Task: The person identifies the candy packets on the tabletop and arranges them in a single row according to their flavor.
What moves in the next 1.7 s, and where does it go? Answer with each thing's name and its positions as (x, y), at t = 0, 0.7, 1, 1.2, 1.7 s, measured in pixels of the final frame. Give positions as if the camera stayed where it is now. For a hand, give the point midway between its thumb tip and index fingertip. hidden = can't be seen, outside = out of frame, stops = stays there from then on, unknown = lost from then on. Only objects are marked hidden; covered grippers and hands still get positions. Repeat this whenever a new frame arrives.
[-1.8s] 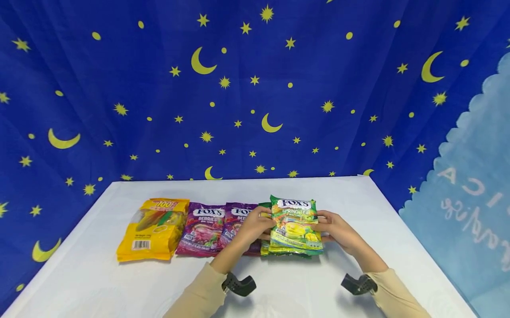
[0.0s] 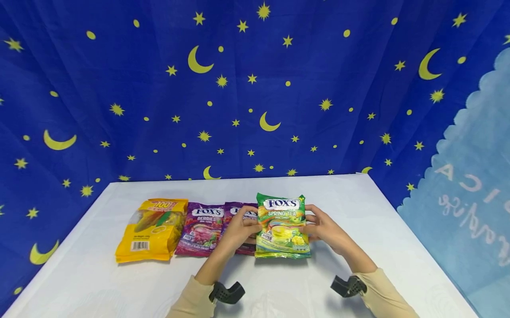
green Fox's Spring Tea candy packet: (282, 227) (308, 227) (320, 225) (324, 225) (326, 228)
left hand: (258, 219) (286, 219) (297, 218) (302, 219) (303, 222)
right hand: (297, 219) (322, 219) (334, 218) (338, 219) (340, 222)

